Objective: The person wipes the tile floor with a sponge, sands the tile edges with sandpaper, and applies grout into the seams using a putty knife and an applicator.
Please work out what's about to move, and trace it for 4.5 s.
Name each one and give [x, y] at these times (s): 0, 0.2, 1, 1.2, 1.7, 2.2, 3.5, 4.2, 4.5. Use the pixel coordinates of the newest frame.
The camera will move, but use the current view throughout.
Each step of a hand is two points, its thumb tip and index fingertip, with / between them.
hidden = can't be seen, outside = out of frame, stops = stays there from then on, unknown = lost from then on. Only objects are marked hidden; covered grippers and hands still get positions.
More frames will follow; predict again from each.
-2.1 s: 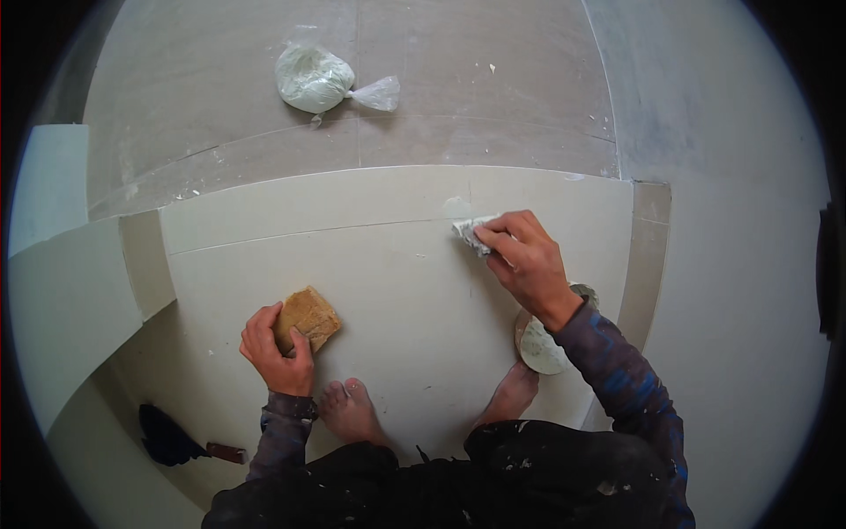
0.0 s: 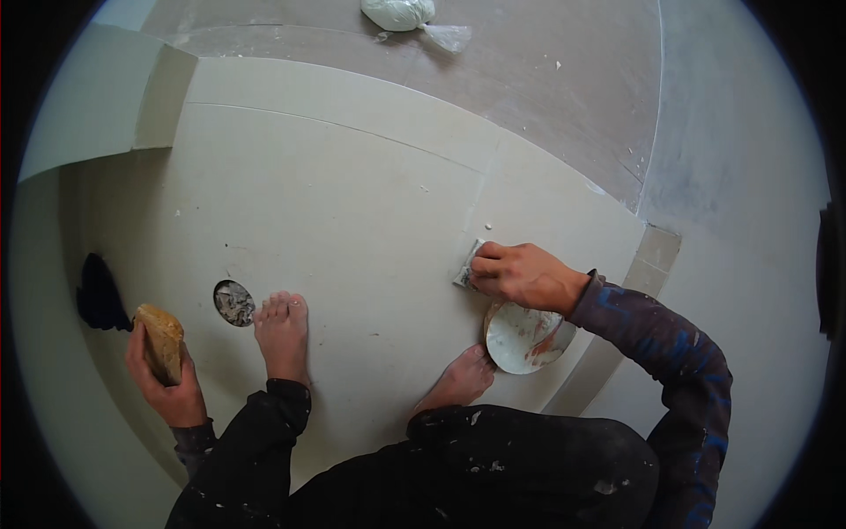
yellow-brown sponge: [160, 341] [161, 362] [172, 331] [174, 324] [215, 261] [183, 272] stops
folded red-brown sandpaper: [140, 334] [140, 334] [140, 334] [140, 334] [140, 334] [126, 350] [414, 256] [424, 245] [423, 244]
small square grout applicator: [469, 264] [490, 170] [426, 320] [499, 252] [530, 205] [583, 238] [574, 299] stops
left hand: [221, 327]/[208, 302] [291, 308]/[290, 302] [269, 311]/[265, 301] [189, 332]/[158, 302] [220, 267]/[201, 242] [258, 310]/[257, 313] [422, 286]/[444, 254] [429, 281]/[448, 248] [430, 282]/[446, 249]
right hand: [487, 281]/[473, 275] [507, 199]/[492, 179] [442, 329]/[433, 307] [505, 264]/[501, 245] [552, 208]/[545, 182] [607, 246]/[605, 220] [586, 305]/[595, 283] stops

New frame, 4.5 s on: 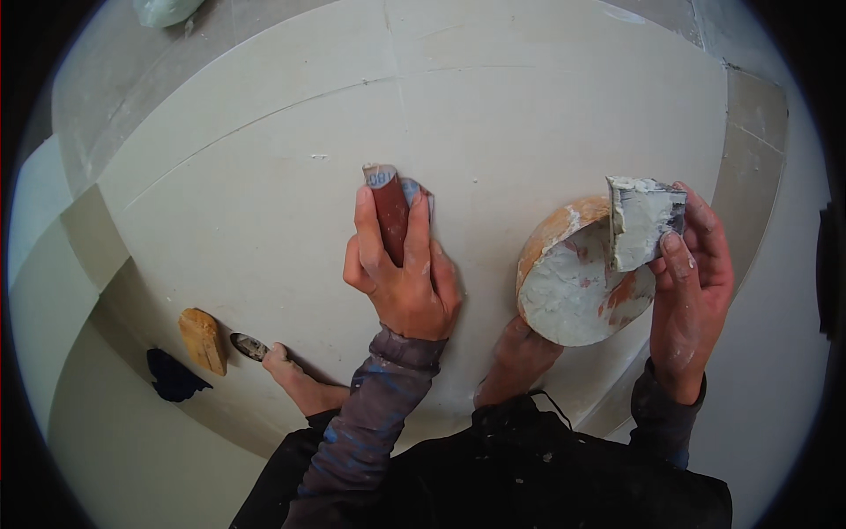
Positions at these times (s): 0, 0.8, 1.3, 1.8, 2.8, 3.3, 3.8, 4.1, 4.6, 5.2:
folded red-brown sandpaper: [390, 212] [391, 215] [391, 226] [376, 225] [373, 232] [376, 220] [379, 219] [374, 207] [376, 249] [185, 270]
small square grout applicator: [644, 222] [644, 218] [638, 216] [641, 216] [637, 217] [644, 217] [647, 213] [644, 216] [639, 215] [614, 237]
left hand: [423, 258]/[420, 209] [425, 263]/[419, 215] [428, 261]/[416, 213] [409, 234]/[397, 218] [410, 225]/[401, 227] [414, 224]/[407, 219] [415, 227]/[411, 223] [408, 219]/[405, 213] [400, 252]/[397, 247] [204, 267]/[193, 258]
right hand: [667, 239]/[674, 185] [669, 236]/[676, 181] [666, 230]/[672, 177] [666, 229]/[671, 179] [663, 228]/[670, 181] [668, 227]/[674, 179] [671, 228]/[677, 179] [666, 228]/[672, 180] [666, 226]/[669, 174] [642, 240]/[627, 187]

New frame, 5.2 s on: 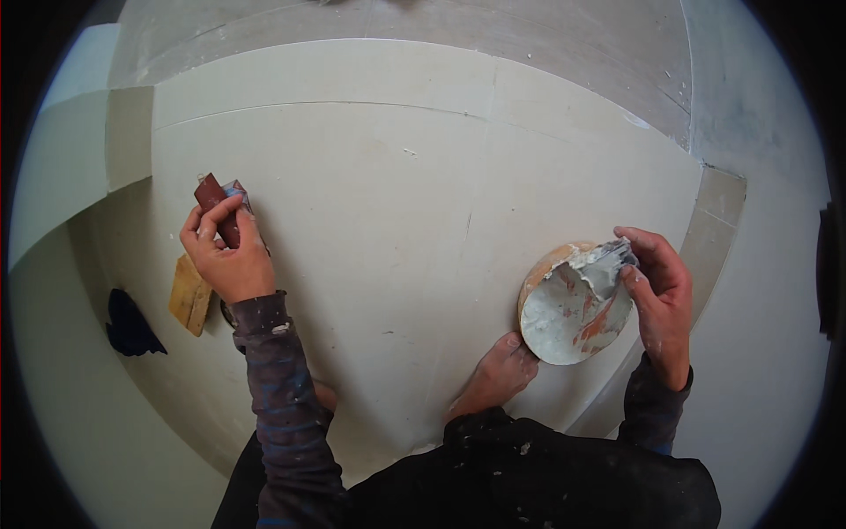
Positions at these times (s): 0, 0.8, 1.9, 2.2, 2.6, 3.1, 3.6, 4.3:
folded red-brown sandpaper: [219, 205] [157, 299] [165, 314] [158, 321] stops
small square grout applicator: [605, 264] [490, 262] [590, 282] hidden hidden hidden [579, 293] [579, 293]
wooden-handled putty knife: hidden hidden hidden [340, 469] [340, 469] [340, 469] [345, 430] [366, 304]
left hand: [240, 211]/[234, 197] [133, 295]/[129, 290] [155, 321]/[156, 320] [215, 408]/[207, 384] [352, 451]/[356, 441] [357, 479]/[364, 475] [324, 376]/[322, 373] [372, 356]/[370, 310]
right hand: [623, 270]/[617, 233] [508, 290]/[492, 273] [604, 299]/[592, 266] [339, 295]/[328, 300] [429, 213]/[446, 194] [268, 290]/[272, 266] outside [474, 381]/[464, 358]

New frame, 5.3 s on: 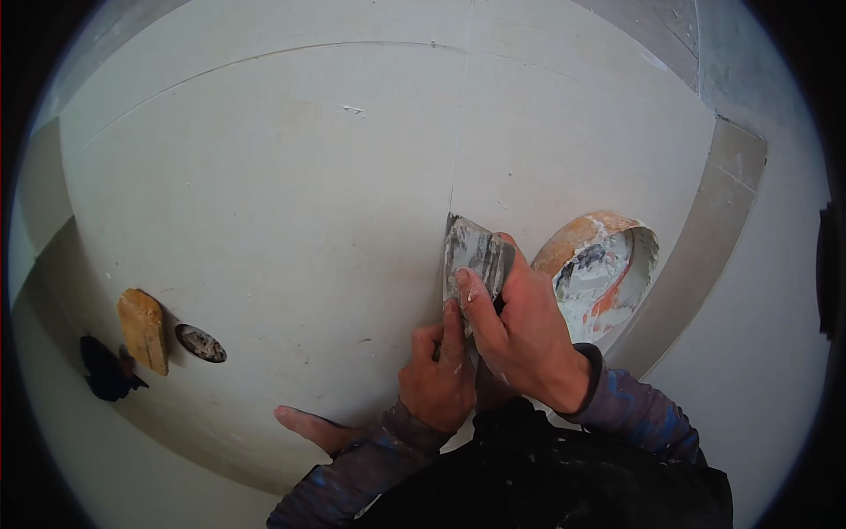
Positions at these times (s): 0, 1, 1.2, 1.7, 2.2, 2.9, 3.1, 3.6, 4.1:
wooden-handled putty knife: [473, 271] [480, 270] [484, 264] [485, 261] [482, 264] [477, 260] [478, 261] [480, 254] [474, 252]
left hand: [462, 353]/[451, 297] [453, 359]/[448, 292] [449, 358]/[448, 286] [447, 362]/[448, 288] [456, 366]/[452, 295] [443, 362]/[440, 288] stops
right hand: [462, 276]/[475, 257] [464, 262]/[471, 253] [467, 256]/[473, 250] [466, 255]/[470, 247] [473, 260]/[479, 247] [459, 260]/[471, 241] [459, 257]/[473, 239] stops

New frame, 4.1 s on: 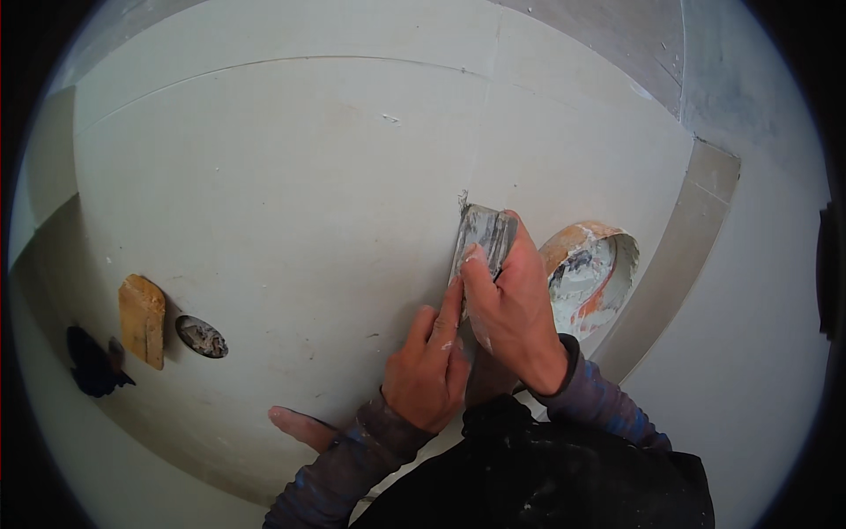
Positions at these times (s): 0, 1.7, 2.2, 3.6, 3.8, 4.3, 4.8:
small square grout applicator: [579, 271] [579, 271] [579, 287] [496, 205] [462, 209] [471, 172] [440, 299]
wooden-handled putty knife: [484, 253] [575, 154] stops
left hand: [453, 349]/[454, 281] [396, 228]/[375, 157] [449, 270]/[463, 212] [286, 255]/[296, 227] [243, 263]/[243, 237] [259, 263]/[253, 238] [261, 258]/[256, 235]
right hand: [474, 253]/[484, 238] [615, 302]/[622, 283] [587, 292]/[596, 266] [529, 229]/[516, 191] [489, 244]/[478, 226] [505, 204]/[489, 164] [477, 306]/[456, 276]

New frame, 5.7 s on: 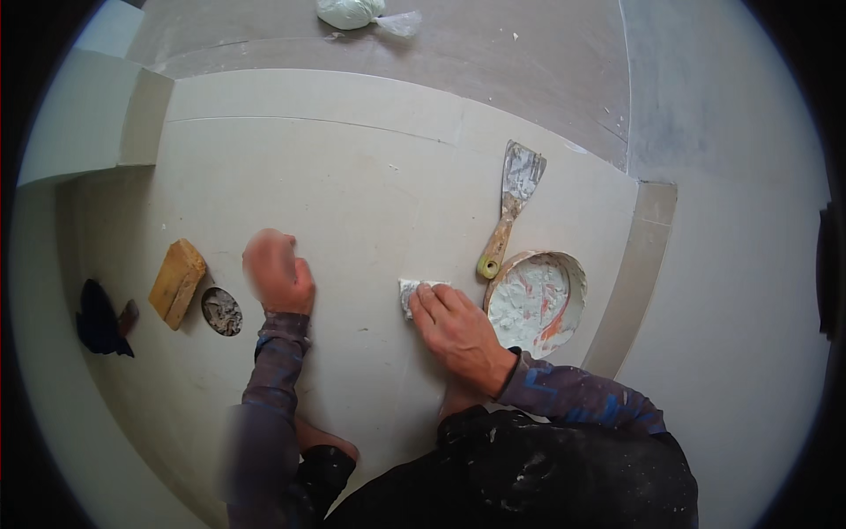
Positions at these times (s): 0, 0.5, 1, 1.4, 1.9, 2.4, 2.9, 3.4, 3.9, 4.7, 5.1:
small square grout applicator: [416, 298] [456, 279] [497, 234] [513, 198] [463, 214] [245, 113] [232, 131] stops
wooden-handled putty knife: [512, 205] [512, 205] [512, 205] [512, 205] [533, 200] [552, 195] [469, 206] [470, 195] [466, 198] [465, 195] [465, 203]
left hand: [286, 258]/[289, 238] [374, 258]/[387, 220] [436, 209]/[435, 153] [413, 189]/[430, 149] [456, 215]/[457, 207] [257, 115]/[235, 105] [248, 131]/[213, 123] [250, 131]/[221, 120] [253, 127]/[225, 117] [252, 132]/[218, 121] [251, 133]/[218, 121]
right hand: [429, 320]/[420, 292] [470, 298]/[464, 274] [509, 243]/[503, 225] [523, 210]/[518, 192] [490, 227]/[489, 205] [524, 225]/[555, 194] [514, 237]/[488, 200] [515, 225]/[490, 189] [518, 230]/[491, 192] [514, 230]/[488, 188] [517, 239]/[490, 196]

